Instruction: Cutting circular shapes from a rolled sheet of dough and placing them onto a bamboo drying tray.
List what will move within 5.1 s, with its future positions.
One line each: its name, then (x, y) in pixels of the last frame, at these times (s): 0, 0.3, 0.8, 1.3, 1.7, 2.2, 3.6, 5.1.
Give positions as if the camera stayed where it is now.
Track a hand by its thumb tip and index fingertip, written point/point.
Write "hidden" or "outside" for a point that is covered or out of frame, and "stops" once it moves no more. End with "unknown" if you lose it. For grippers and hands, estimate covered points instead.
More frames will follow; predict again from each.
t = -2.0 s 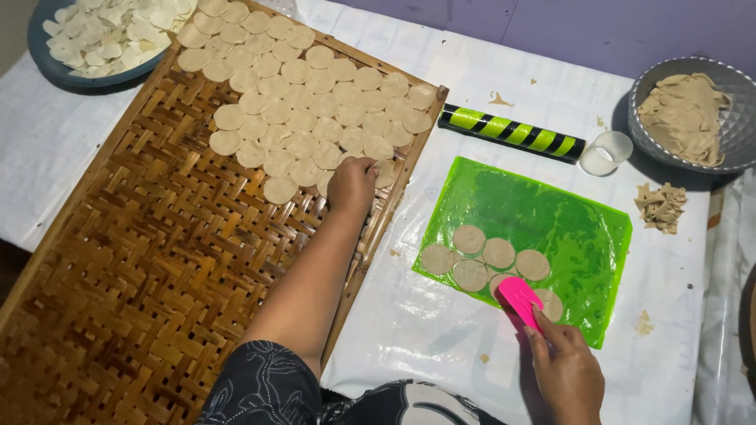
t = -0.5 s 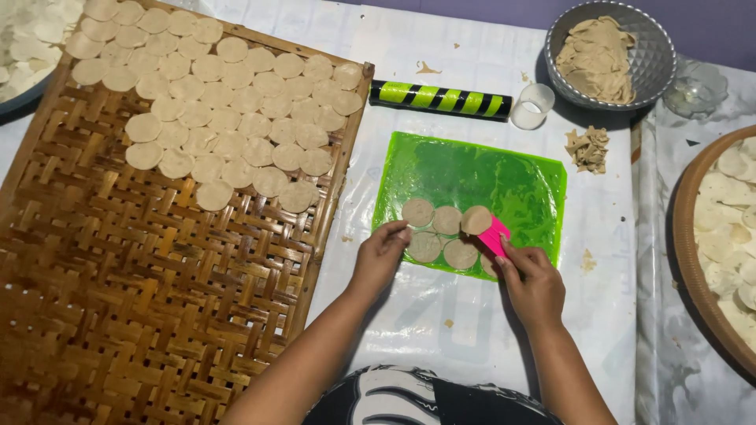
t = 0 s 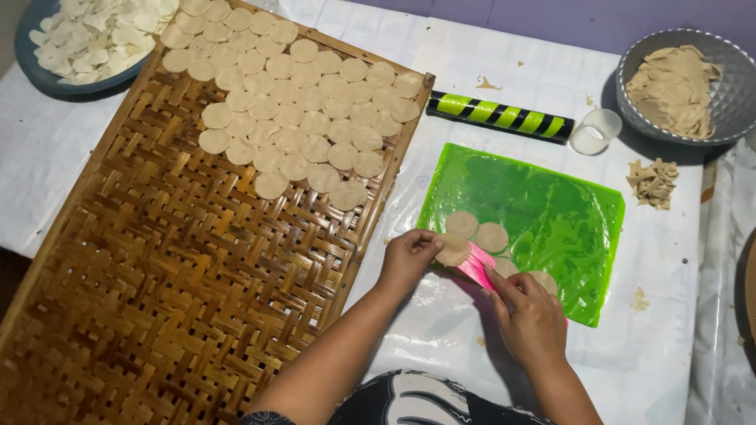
pink plastic spatula: (480, 268) (489, 266) (541, 275) (564, 318) (558, 304) (529, 304) (533, 275) (469, 254)
round dough disc: (451, 249) (352, 189) (340, 170) stops
round dough disc: (542, 283) (542, 283) (542, 283) (542, 283) (538, 285) (508, 294) (339, 189) (335, 198)
round dough disc: (491, 237) (491, 237) (491, 237) (491, 237) (491, 237) (491, 237) (491, 237) (444, 241)
left hand: (441, 244)/(439, 239) (355, 193)/(355, 187) (325, 171)/(324, 164) (388, 221)/(378, 193) (428, 255)/(426, 229) (466, 264)/(478, 259) (362, 192)/(350, 163) (438, 232)/(436, 230)
right hand: (491, 296)/(487, 271) (500, 294)/(503, 275) (548, 305)/(554, 286) (571, 343)/(576, 328) (562, 329)/(569, 315) (544, 336)/(541, 308) (542, 302)/(546, 286) (482, 281)/(476, 256)

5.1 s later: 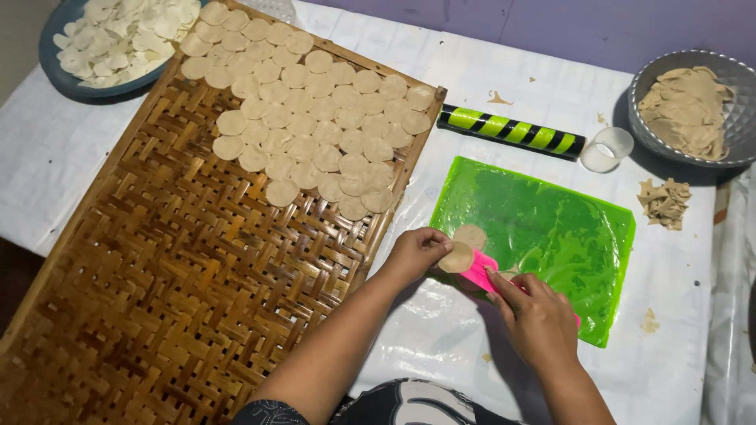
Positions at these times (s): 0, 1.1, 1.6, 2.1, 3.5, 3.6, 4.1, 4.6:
pink plastic spatula: (481, 270) (517, 259) (489, 258) (464, 259) (510, 278) (532, 278) (534, 320) (533, 310)
round dough disc: (456, 256) (381, 139) (389, 170) stops
round dough disc: (469, 236) (469, 236) (469, 236) (440, 250) (245, 189) (247, 196) stops
left hand: (450, 247)/(447, 245) (386, 148)/(385, 131) (403, 220)/(404, 199) (424, 232)/(427, 230) (244, 184)/(242, 180) (231, 180)/(226, 175) (371, 257)/(374, 239) (409, 291)/(414, 280)
right hand: (494, 299)/(489, 273) (526, 283)/(529, 266) (498, 280)/(502, 266) (477, 284)/(470, 263) (518, 307)/(524, 285) (539, 309)/(547, 289) (545, 346)/(548, 327) (541, 336)/(546, 318)

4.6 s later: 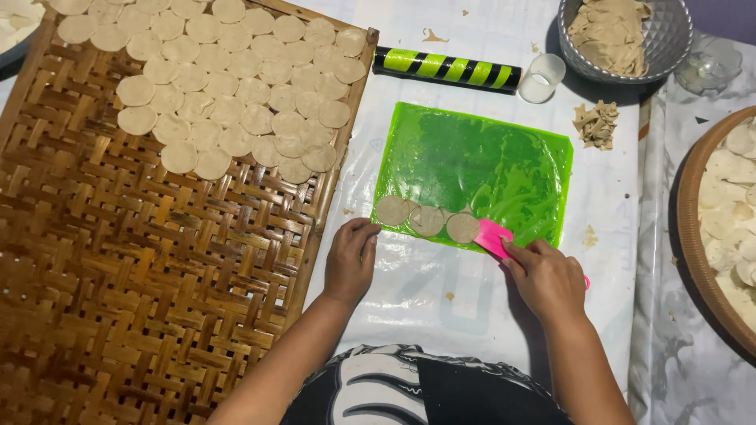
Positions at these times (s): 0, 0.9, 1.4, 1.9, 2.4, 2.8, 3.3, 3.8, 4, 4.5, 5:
pink plastic spatula: (495, 240) (446, 248) (457, 250) (445, 252) (503, 218) (481, 232) (446, 203) (434, 214) (430, 210) (481, 177) (499, 205)
round dough disc: (463, 228) (416, 240) (231, 172) (169, 154) (146, 153) stops
small dough scrap: hidden hidden hidden hidden (416, 208) (416, 208) (416, 208) (413, 209) (409, 205) (461, 149) (482, 167)
left hand: (373, 239)/(377, 227) (406, 235)/(407, 231) (229, 187)/(225, 181) (158, 151)/(153, 151) (178, 159)/(150, 146) (341, 220)/(339, 202) (384, 247)/(384, 227) stops
right hand: (503, 263)/(507, 245) (469, 273)/(460, 254) (479, 272)/(471, 249) (466, 275)/(459, 252) (513, 244)/(516, 226) (491, 256)/(495, 241) (464, 222)/(459, 205) (453, 230)/(447, 212) (450, 225)/(443, 207) (497, 188)/(481, 202) (515, 213)/(522, 237)

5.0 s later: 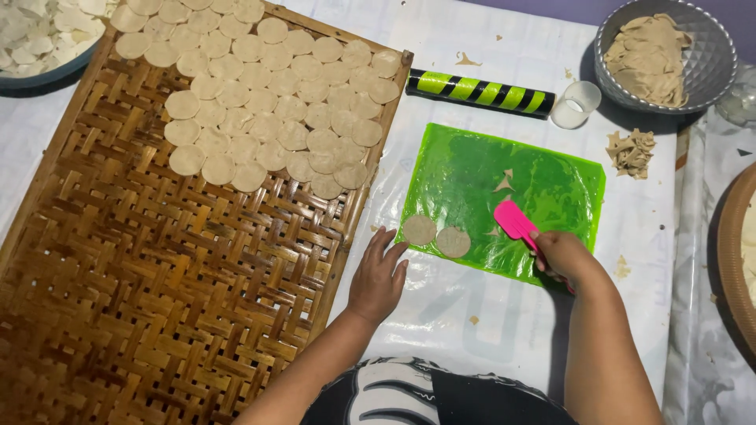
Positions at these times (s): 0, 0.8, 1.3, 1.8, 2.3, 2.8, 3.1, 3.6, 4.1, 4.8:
pink plastic spatula: (517, 224) (486, 270) (477, 255) (457, 252) (455, 254) (480, 260) (495, 261) (488, 249) (453, 252) (444, 246)
round dough disc: (452, 242) (452, 242) (451, 241) (428, 244) (323, 204) (174, 118) (148, 121) stops
left hand: (406, 263)/(406, 243) (404, 262)/(403, 243) (404, 262)/(404, 242) (401, 237)/(418, 243) (322, 206)/(322, 201) (168, 112)/(168, 109) (146, 116)/(147, 116) (141, 119)/(128, 104) (329, 204)/(322, 183) (365, 238)/(366, 223)
right hand: (533, 233)/(540, 258) (498, 291)/(500, 268) (485, 277)/(490, 256) (475, 280)/(468, 249) (476, 282)/(472, 253) (498, 283)/(497, 259) (509, 275)/(511, 256) (502, 276)/(506, 249) (469, 273)/(470, 250) (458, 268)/(454, 245)

